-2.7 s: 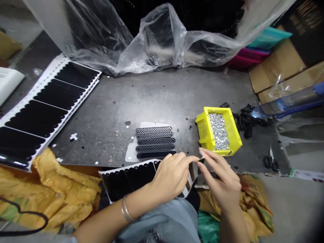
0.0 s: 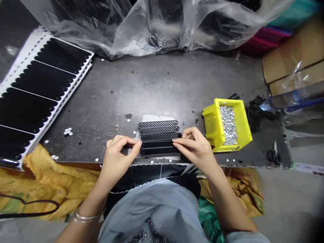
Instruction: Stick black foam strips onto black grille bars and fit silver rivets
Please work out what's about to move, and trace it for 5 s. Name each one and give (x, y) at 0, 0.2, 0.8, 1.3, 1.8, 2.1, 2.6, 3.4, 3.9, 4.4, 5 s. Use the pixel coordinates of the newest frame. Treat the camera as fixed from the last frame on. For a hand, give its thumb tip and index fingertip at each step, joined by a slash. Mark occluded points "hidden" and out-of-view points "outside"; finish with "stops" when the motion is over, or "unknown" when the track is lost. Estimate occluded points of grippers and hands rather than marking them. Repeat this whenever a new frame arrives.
white backing sheet of black foam strips: (149, 174) (149, 174) (139, 171) (150, 172) (150, 172) (150, 172) (150, 172) (150, 172) (144, 172) (151, 173) (151, 173)
black foam strip: hidden hidden (197, 171) (147, 139) (147, 140) (147, 139) (147, 141) (158, 137) stops
black foam strip: hidden hidden (192, 179) hidden hidden hidden hidden hidden (188, 172) (154, 135) (140, 133)
left hand: (137, 144)/(136, 148) (167, 160)/(173, 156) (191, 159)/(192, 160) (136, 139)/(139, 139) (137, 137)/(140, 140) (138, 137)/(139, 141) (139, 137)/(140, 142) (141, 137)/(139, 140) (177, 172)/(183, 168) (145, 143)/(147, 141) (138, 129)/(137, 135)
right hand: (179, 145)/(175, 142) (201, 165)/(197, 154) (220, 189)/(222, 188) (152, 144)/(147, 142) (151, 143)/(146, 142) (150, 143)/(146, 142) (151, 143)/(146, 143) (184, 138)/(178, 134) (191, 170)/(188, 168) (165, 138)/(158, 124) (146, 136)/(141, 133)

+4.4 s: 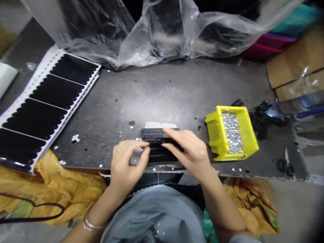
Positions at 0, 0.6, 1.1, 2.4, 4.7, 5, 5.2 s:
black foam strip: (156, 143) (142, 140) (158, 137) (153, 139) hidden hidden hidden
set of five black grille bars: (160, 144) (160, 144) (160, 144) (160, 144) (154, 10) hidden hidden
large clear plastic bag: (167, 34) (167, 34) (167, 34) (167, 34) (167, 34) (160, 58) (149, 75)
left hand: (147, 150)/(149, 148) (140, 136)/(140, 142) (141, 135)/(139, 141) (138, 129)/(144, 130) unknown
right hand: (167, 145)/(160, 132) (148, 143)/(143, 140) (176, 137)/(172, 137) (148, 135)/(145, 135) (136, 30)/(139, 21) unknown

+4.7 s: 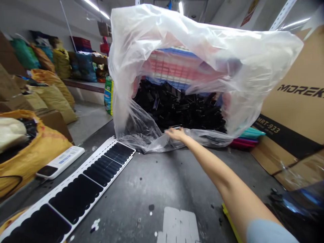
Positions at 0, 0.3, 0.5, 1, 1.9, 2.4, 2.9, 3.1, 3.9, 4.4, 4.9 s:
large clear plastic bag: (177, 138) (180, 150) (171, 157) (158, 159) (192, 174) stops
black grille bar: hidden hidden hidden hidden (185, 238) outside outside outside outside outside outside
black grille bar: hidden hidden hidden hidden (194, 235) outside outside outside outside outside outside

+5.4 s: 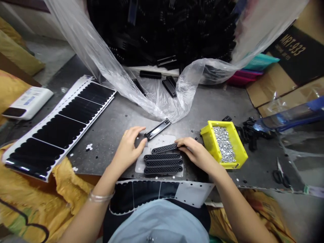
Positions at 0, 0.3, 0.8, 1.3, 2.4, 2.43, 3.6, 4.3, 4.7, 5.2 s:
black grille bar: (157, 129) (160, 140) (165, 143) (162, 142) stops
pinch of silver rivets: hidden hidden (225, 144) (226, 139) (165, 149) stops
left hand: (148, 141)/(148, 130) (150, 141)/(154, 137) (162, 171)/(166, 139) (164, 166)/(162, 138) (149, 147)/(152, 146) (148, 147)/(151, 145) (144, 153)/(153, 144) (154, 150)/(161, 146) (146, 154)/(153, 150) (147, 159)/(150, 150)
right hand: (180, 148)/(176, 149) (190, 151)/(181, 148) (216, 146)/(210, 140) (221, 141)/(218, 140) (172, 149)/(171, 149) (172, 149)/(171, 149) (180, 147)/(175, 145) (177, 147)/(175, 146) (180, 152)/(176, 149) (176, 155)/(178, 151)

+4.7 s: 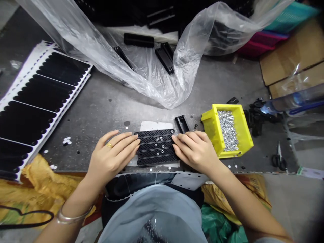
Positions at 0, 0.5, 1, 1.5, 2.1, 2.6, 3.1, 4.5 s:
left hand: (136, 148)/(143, 144) (138, 153)/(140, 143) (142, 158)/(139, 142) (136, 154)/(141, 144) (139, 153)/(146, 151) (137, 151)/(142, 150) (137, 157)/(143, 150) (138, 162)/(143, 160)
right hand: (176, 144)/(172, 140) (172, 148)/(174, 142) (165, 158)/(157, 150) (175, 146)/(173, 144) (177, 154)/(175, 146) (175, 156)/(174, 144) (175, 153)/(175, 148) (169, 170)/(177, 157)

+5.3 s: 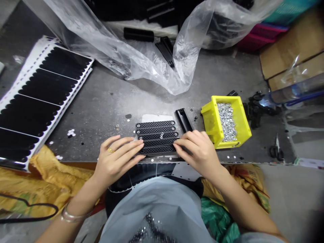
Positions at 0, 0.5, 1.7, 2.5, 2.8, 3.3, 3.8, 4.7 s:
white backing sheet of black foam strips: (156, 171) (156, 171) (156, 171) (156, 171) (156, 171) (156, 171) (165, 173) (147, 172)
black foam strip: hidden hidden hidden hidden hidden hidden (186, 180) (142, 154)
left hand: (141, 154)/(144, 146) (141, 153)/(146, 145) (144, 148)/(141, 128) (151, 179)/(162, 174) (147, 172)/(153, 165) (163, 172)/(168, 162) (176, 161)/(178, 165) (137, 152)/(140, 154)
right hand: (174, 143)/(174, 143) (185, 156)/(180, 150) (140, 166)/(140, 160) (268, 128)/(259, 108) (187, 144)/(181, 138) (198, 159)/(191, 153) (199, 183)/(200, 177) (149, 158)/(142, 156)

